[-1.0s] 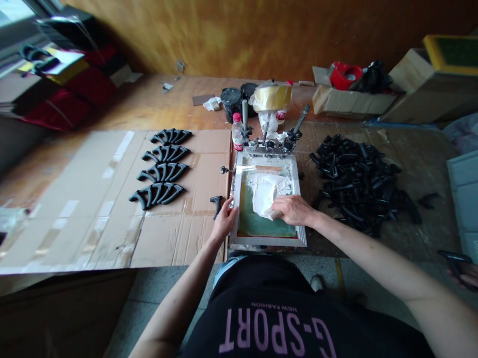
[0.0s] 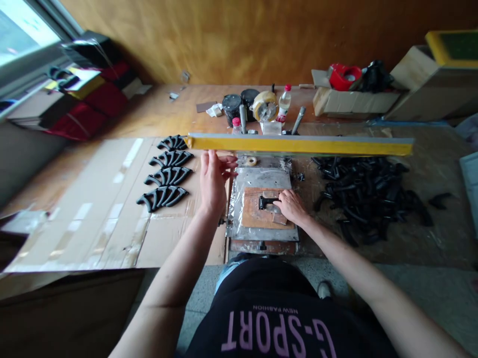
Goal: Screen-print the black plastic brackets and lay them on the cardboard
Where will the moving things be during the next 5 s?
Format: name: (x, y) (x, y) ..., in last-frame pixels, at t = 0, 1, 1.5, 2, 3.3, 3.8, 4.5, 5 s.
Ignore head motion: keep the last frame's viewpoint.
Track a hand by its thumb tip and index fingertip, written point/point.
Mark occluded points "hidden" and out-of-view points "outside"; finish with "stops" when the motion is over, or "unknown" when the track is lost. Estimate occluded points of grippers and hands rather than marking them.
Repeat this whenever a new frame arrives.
screen-printing frame: (299, 146) (232, 149) (232, 149) (273, 202) (269, 198) (290, 141) stops
black plastic bracket: (267, 202) (231, 209) (209, 213) stops
black plastic bracket: hidden (309, 186) (268, 201) hidden hidden (247, 206) hidden hidden
black plastic bracket: hidden hidden hidden hidden hidden hidden (330, 191) (264, 202)
right hand: (275, 202)/(280, 201) (304, 195)/(307, 189) (270, 203)/(274, 198) unknown

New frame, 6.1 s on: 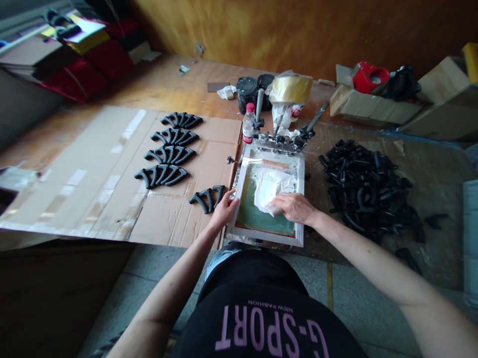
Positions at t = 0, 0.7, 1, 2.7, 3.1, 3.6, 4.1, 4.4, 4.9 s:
screen-printing frame: (269, 195) (287, 190) (326, 135) (281, 194) (270, 197) (270, 196) (316, 157) (312, 126) (312, 126)
ink-covered squeegee: (275, 206) (283, 150) (283, 150) (283, 150) (273, 189) (277, 202) (291, 129) stops
black plastic bracket: hidden hidden (272, 196) (192, 207) stops
black plastic bracket: hidden hidden hidden hidden hidden hidden (274, 197) (269, 192) (184, 218)
left hand: (238, 199)/(236, 192) (218, 165)/(237, 168) (226, 133)/(240, 133) (230, 174)/(240, 174) (239, 200)/(236, 191) (240, 200)/(236, 191) (221, 134)/(239, 139) (262, 188)/(266, 193) (192, 213)/(198, 221)
right hand: (278, 203)/(273, 206) (318, 144)/(319, 139) (284, 193)/(289, 194) unknown

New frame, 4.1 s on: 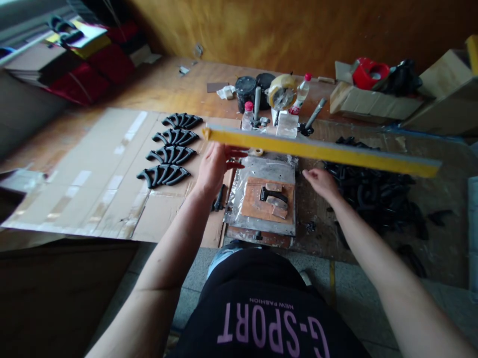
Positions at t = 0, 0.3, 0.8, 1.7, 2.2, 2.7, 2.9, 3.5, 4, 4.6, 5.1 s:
screen-printing frame: (314, 152) (310, 122) (310, 122) (277, 195) (269, 193) (270, 196) (274, 197) (280, 131) stops
ink-covered squeegee: (288, 124) (288, 124) (288, 124) (288, 124) (274, 202) (276, 178) (280, 156) hidden hidden hidden hidden
black plastic bracket: (210, 196) (210, 196) (210, 196) (210, 196) (210, 196) (210, 196) (210, 196) (210, 196) (197, 199) (188, 195) (170, 201)
black plastic bracket: (201, 200) (201, 200) (201, 200) (201, 200) (201, 200) (201, 200) (201, 200) (201, 200) (189, 204) (182, 196) (173, 199)
black plastic bracket: (192, 205) (192, 205) (192, 205) (192, 205) (192, 205) (192, 205) (192, 205) (192, 205) (184, 213) (173, 198) (162, 197)
black plastic bracket: (273, 195) (269, 189) (186, 217) (188, 213) (188, 213) (188, 213) (188, 213) (188, 213) (178, 221) (161, 201) (150, 200)
black plastic bracket: hidden hidden hidden hidden hidden hidden hidden (268, 192) (175, 231) (152, 206) (140, 205)
left hand: (218, 130)/(236, 136) (261, 185)/(266, 190) (193, 212)/(199, 219) (231, 175)/(239, 176) (240, 197)/(234, 187) (239, 195)/(233, 186) (232, 181)/(234, 177) (255, 188)/(262, 195) (184, 222)/(201, 228) (174, 207)/(171, 210) (179, 213)/(173, 203)
right hand: (302, 172)/(305, 176) (272, 197)/(275, 198) (338, 194)/(343, 189) unknown

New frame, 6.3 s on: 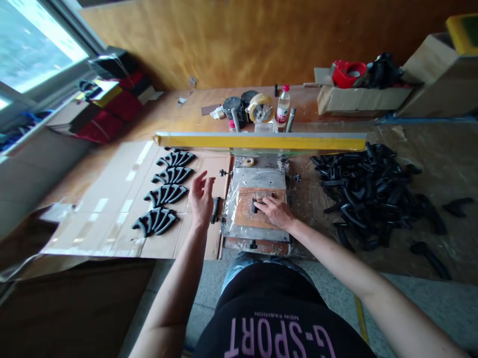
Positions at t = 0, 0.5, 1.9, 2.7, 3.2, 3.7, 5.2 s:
screen-printing frame: (263, 143) (259, 201) (264, 166) (267, 144) (267, 144) (261, 203) (284, 150)
black plastic bracket: (258, 205) hidden (244, 200) (210, 203) (185, 205) stops
black plastic bracket: hidden hidden hidden (326, 178) (263, 197) hidden (263, 203)
left hand: (209, 178)/(207, 173) (211, 189)/(220, 189) (192, 154)/(210, 156) unknown
right hand: (265, 207)/(256, 204) (294, 177)/(288, 172) (287, 170)/(290, 174) (321, 178)/(327, 183) (273, 203)/(262, 194) (284, 196)/(281, 191) (286, 174)/(290, 178)

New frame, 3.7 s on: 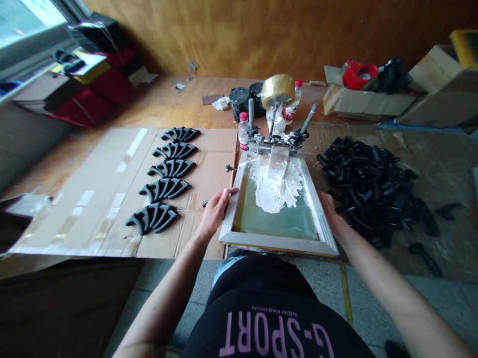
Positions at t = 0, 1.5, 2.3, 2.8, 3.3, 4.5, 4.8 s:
screen-printing frame: (276, 203) (311, 148) (315, 141) (315, 141) (276, 202) (275, 202) (313, 143)
black plastic bracket: hidden (275, 202) (199, 214) (206, 210) stops
black plastic bracket: hidden hidden hidden (284, 198) hidden hidden (274, 202)
left hand: (231, 191)/(238, 191) (220, 143)/(230, 142) (207, 214)/(209, 224) (217, 177)/(219, 185) (226, 190)/(235, 191) (230, 192)/(236, 191) (216, 146)/(232, 145)
right hand: (298, 196)/(294, 190) (302, 173)/(304, 177) (324, 189)/(323, 190) (292, 193)/(299, 194) (313, 183)/(308, 186) (291, 156)/(294, 142) (297, 185)/(300, 188)

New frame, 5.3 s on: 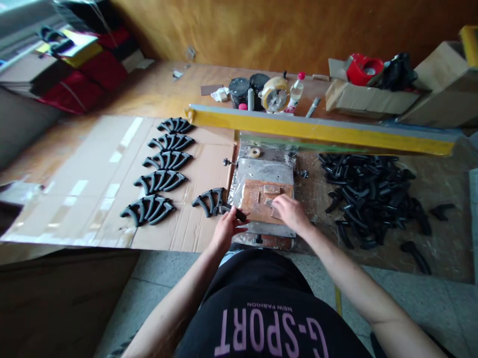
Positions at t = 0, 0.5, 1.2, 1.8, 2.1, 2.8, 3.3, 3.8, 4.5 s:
screen-printing frame: (314, 132) (314, 132) (272, 197) (268, 196) (267, 196) (313, 125) stops
ink-covered squeegee: hidden hidden (276, 158) (275, 203) (273, 196) hidden hidden hidden hidden
black plastic bracket: (234, 212) (192, 210) (194, 211) (194, 211) (194, 211) (194, 211) (194, 211) (194, 211) (184, 210)
black plastic bracket: hidden (320, 190) hidden hidden hidden (269, 195) (189, 220) (186, 219) (183, 218)
black plastic bracket: hidden hidden hidden hidden hidden hidden hidden (306, 196) (268, 197)
left hand: (232, 207)/(239, 212) (203, 204)/(203, 220) (225, 190)/(232, 187) (235, 202)/(233, 195) (236, 202)/(232, 194) (223, 152)/(235, 150) (203, 215)/(210, 220) unknown
right hand: (280, 202)/(280, 204) (317, 197)/(320, 190) (306, 175)/(304, 167) (275, 205)/(271, 207) (267, 202)/(264, 196) (279, 197)/(284, 196) (316, 219)/(317, 224) (309, 202)/(307, 195) (215, 208)/(218, 209)

